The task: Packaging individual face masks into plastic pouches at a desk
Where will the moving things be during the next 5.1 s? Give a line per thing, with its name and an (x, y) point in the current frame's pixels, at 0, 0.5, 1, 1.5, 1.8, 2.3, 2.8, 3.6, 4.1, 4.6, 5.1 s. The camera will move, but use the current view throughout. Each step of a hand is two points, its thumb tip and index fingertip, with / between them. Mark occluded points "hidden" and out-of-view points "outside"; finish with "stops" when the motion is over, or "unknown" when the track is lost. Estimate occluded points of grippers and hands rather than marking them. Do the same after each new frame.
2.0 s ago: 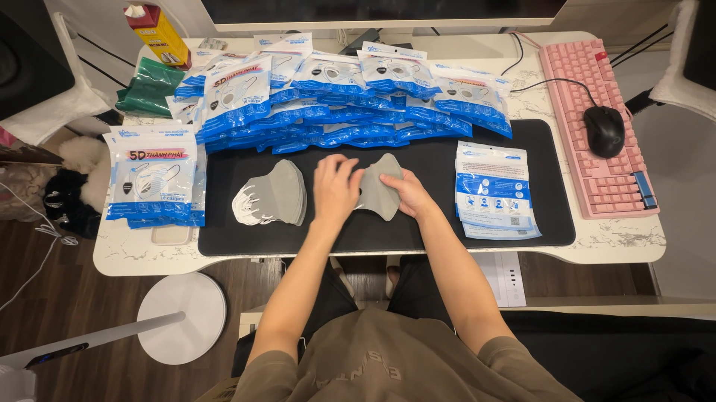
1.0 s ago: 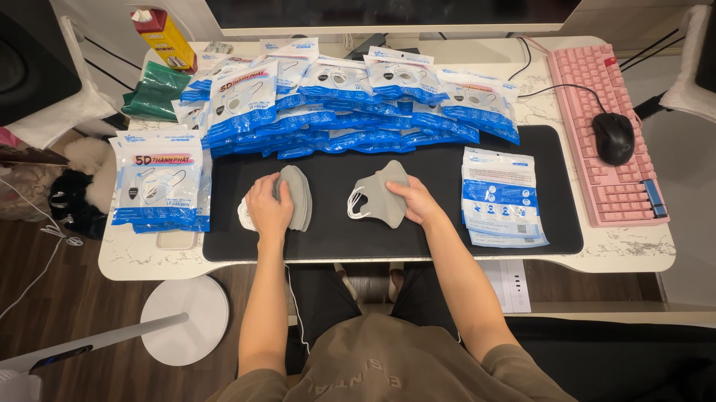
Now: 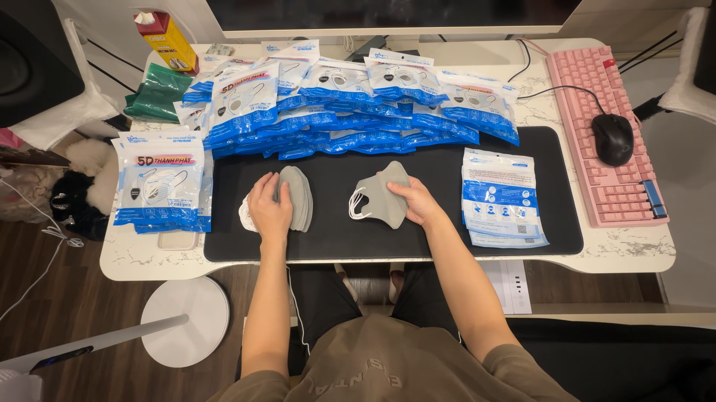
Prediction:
bunch of grey face masks: (381, 195) (383, 195) (382, 195) (395, 196) (397, 201) (392, 197) (391, 196) (382, 194) stops
grey face mask: (296, 198) (296, 197) (295, 201) (377, 202) (392, 200) (395, 199) (394, 198) hidden hidden hidden hidden
left hand: (284, 183)/(278, 177) (279, 184)/(279, 185) (273, 179)/(274, 182) (365, 176)/(365, 170) (378, 174)/(378, 173) (383, 171)/(381, 174) (384, 172)/(380, 174) (315, 167)/(317, 169) (284, 178)/(280, 174) stops

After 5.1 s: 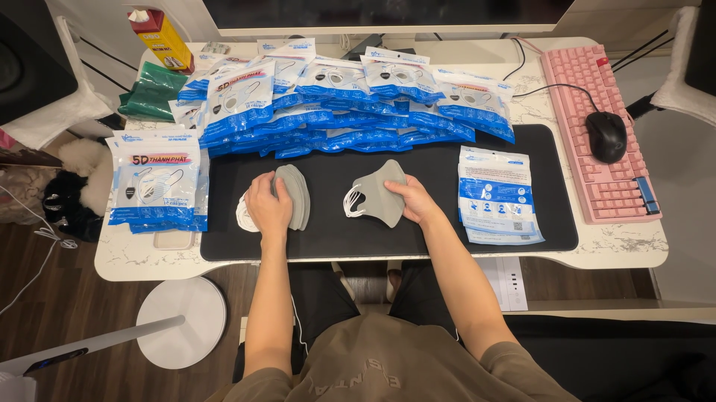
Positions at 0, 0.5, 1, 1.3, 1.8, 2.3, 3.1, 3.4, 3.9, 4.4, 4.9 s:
bunch of grey face masks: (378, 193) (379, 193) (378, 193) (379, 193) (393, 196) (388, 195) (381, 192) stops
grey face mask: (293, 197) (296, 195) (302, 196) (329, 194) (396, 196) (398, 196) hidden hidden hidden hidden hidden
left hand: (278, 179)/(275, 175) (277, 180)/(274, 180) (277, 177)/(277, 181) (286, 173)/(289, 167) (375, 177)/(373, 168) (382, 174)/(381, 166) (354, 167)/(354, 164) (290, 169)/(286, 165) (281, 179)/(277, 174) (277, 180)/(275, 176) (275, 183)/(279, 182)
right hand: (384, 183)/(379, 176) (384, 183)/(379, 176) (383, 183)/(378, 175) (382, 183)/(377, 175) (392, 166)/(379, 169) (381, 184)/(378, 176) stops

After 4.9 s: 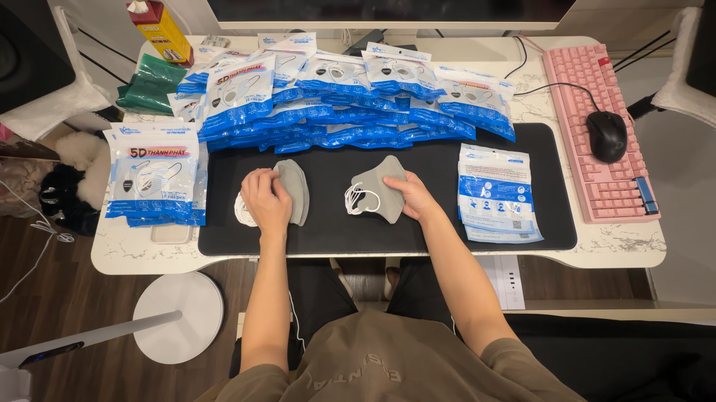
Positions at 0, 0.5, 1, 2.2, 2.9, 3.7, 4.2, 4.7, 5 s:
grey face mask: (291, 191) (290, 189) (292, 186) (390, 191) (392, 191) hidden hidden hidden hidden
left hand: (275, 178)/(278, 177) (270, 180)/(275, 179) (273, 176)/(271, 178) (382, 168)/(378, 162) (385, 169)/(380, 164) (314, 160)/(316, 162) (276, 175)/(274, 173) stops

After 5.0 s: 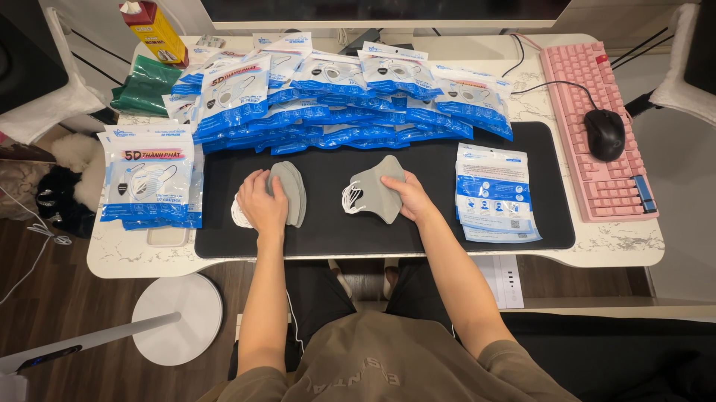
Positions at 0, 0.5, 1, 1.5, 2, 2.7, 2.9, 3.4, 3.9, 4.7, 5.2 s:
bunch of grey face masks: (376, 189) (376, 189) (376, 189) (390, 189) (390, 191) (386, 190) (386, 189) (376, 188) stops
grey face mask: (290, 193) (290, 194) (302, 202) (378, 194) (398, 193) (393, 191) (391, 191) hidden hidden hidden hidden
left hand: (274, 177)/(270, 175) (274, 176)/(270, 182) (273, 174)/(274, 176) (361, 167)/(360, 160) (380, 166)/(380, 160) (381, 167)/(379, 161) (383, 168)/(380, 161) (287, 166)/(286, 163) (278, 176)/(270, 171) (267, 178)/(265, 172) (271, 177)/(269, 180)

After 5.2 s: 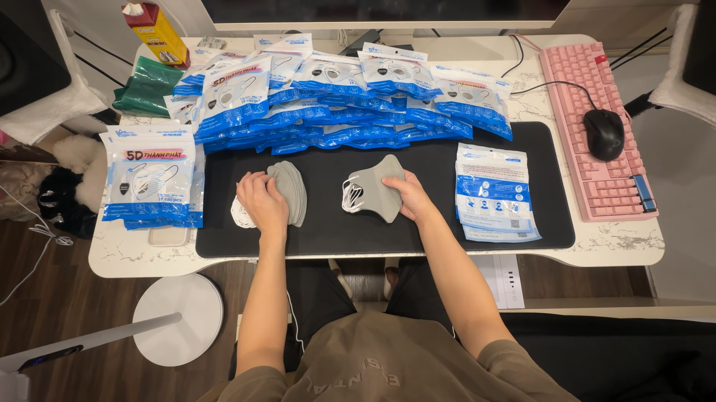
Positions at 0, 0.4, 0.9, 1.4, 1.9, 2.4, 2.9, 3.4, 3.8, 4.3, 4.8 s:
bunch of grey face masks: (376, 189) (376, 188) (379, 188) (391, 192) (389, 189) (386, 189) (377, 187) stops
grey face mask: (289, 192) (291, 192) (337, 189) (387, 188) (392, 189) (389, 189) hidden hidden hidden hidden hidden
left hand: (272, 178)/(269, 181) (271, 176)/(270, 177) (327, 165)/(325, 158) (379, 166)/(379, 161) (384, 167)/(380, 163) (383, 168)/(374, 162) (307, 165)/(301, 163) (276, 178)/(272, 177) stops
right hand: (381, 180)/(379, 172) (380, 180)/(378, 172) (382, 179)/(378, 171) (384, 175)/(379, 169) (391, 166)/(381, 165) (380, 178)/(378, 170) stops

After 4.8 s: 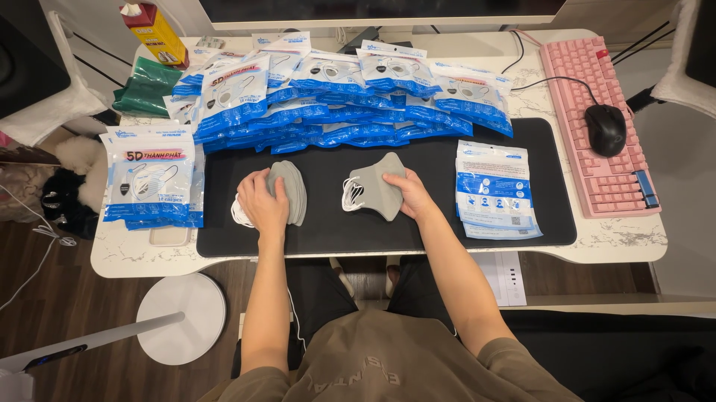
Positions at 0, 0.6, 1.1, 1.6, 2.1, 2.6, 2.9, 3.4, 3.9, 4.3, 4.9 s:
bunch of grey face masks: (377, 186) (376, 187) (378, 186) (390, 189) (389, 189) (386, 189) (385, 189) (369, 185) (377, 184) (372, 174) (398, 169)
grey face mask: (290, 192) (289, 192) (321, 187) (385, 185) (389, 189) (386, 189) (385, 189) hidden hidden hidden hidden
blue and white plastic pouch: (496, 189) (496, 189) (496, 189) (496, 189) (496, 189) (496, 189) (496, 189) (496, 189) (496, 189) (512, 172) (351, 173)
left hand: (278, 178)/(269, 174) (272, 176)/(271, 179) (311, 165)/(307, 161) (382, 162)/(379, 158) (385, 165)/(381, 162) (386, 164)/(379, 160) (387, 166)/(376, 164) (446, 163)/(441, 157) (469, 178)/(453, 158) (475, 146)/(471, 124) (357, 140)/(368, 122)

